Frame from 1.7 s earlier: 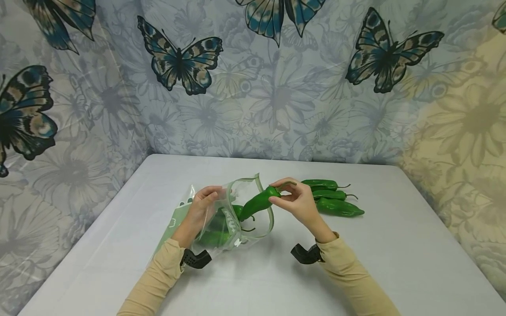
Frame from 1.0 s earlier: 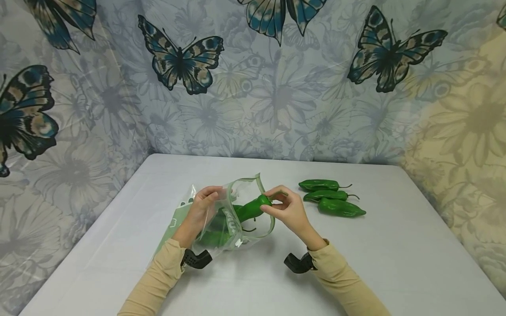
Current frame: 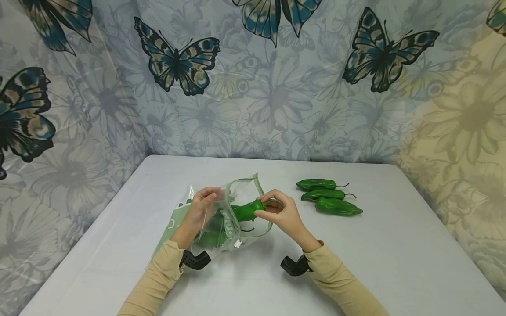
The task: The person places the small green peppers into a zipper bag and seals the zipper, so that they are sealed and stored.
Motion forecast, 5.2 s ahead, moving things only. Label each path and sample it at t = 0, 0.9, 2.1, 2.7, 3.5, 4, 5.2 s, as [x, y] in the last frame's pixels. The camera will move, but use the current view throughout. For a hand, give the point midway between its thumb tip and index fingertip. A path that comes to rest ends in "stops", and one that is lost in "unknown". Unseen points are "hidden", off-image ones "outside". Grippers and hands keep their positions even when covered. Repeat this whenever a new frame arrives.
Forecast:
green pepper: [244, 212] [239, 217] [234, 218] [234, 219] [230, 220] [226, 220] [221, 218]
right hand: [266, 209] [261, 215] [254, 220] [254, 222] [251, 220] [246, 225] [240, 220]

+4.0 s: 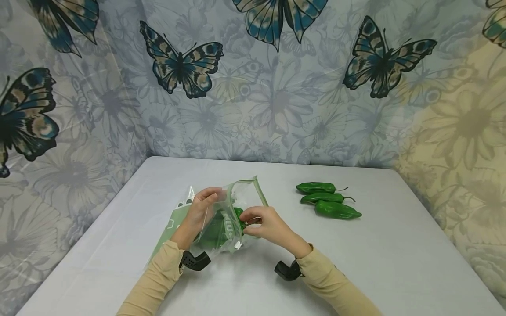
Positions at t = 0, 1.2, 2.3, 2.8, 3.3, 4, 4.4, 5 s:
right hand: [247, 226] [241, 222] [253, 218] [270, 219] [279, 220] [318, 198] [322, 198] [328, 199]

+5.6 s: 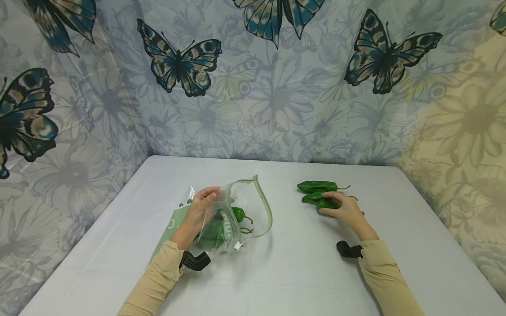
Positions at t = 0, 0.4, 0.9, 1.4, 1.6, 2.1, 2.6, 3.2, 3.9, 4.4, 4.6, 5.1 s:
green pepper: [338, 208] [338, 208] [339, 210] [335, 212] [334, 208] [333, 205] [330, 204] [327, 204] [329, 203] [327, 203] [325, 204] [321, 205]

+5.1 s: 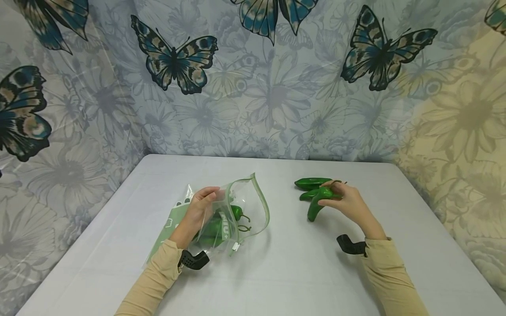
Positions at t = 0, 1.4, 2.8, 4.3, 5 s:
green pepper: [318, 202] [308, 196] [281, 196] [250, 202] [236, 208]
right hand: [328, 195] [327, 194] [306, 190] [269, 197] [256, 203]

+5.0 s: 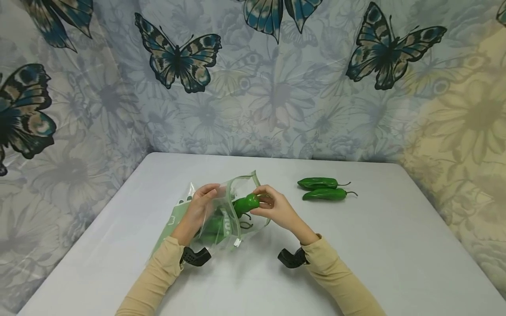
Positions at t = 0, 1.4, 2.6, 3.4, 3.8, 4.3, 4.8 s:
green pepper: [240, 208] [227, 214] stops
right hand: [259, 203] [250, 206] [287, 197] [326, 178] [333, 180] [335, 188] [334, 195]

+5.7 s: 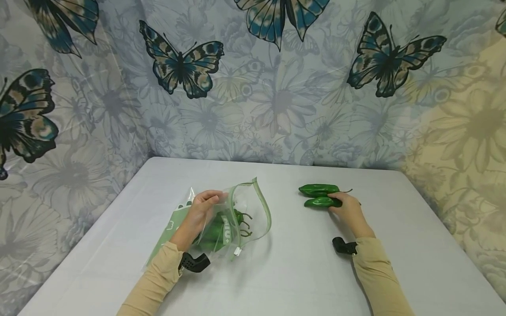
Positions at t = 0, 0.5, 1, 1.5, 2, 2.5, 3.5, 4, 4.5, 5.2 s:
green pepper: [327, 203] [327, 204] [328, 203] [320, 196] [316, 194] [316, 196] [306, 236] [306, 236] [284, 308] [299, 221]
right hand: [337, 201] [338, 203] [339, 204] [331, 199] [326, 197] [325, 200] [325, 200] [303, 269] outside [304, 221]

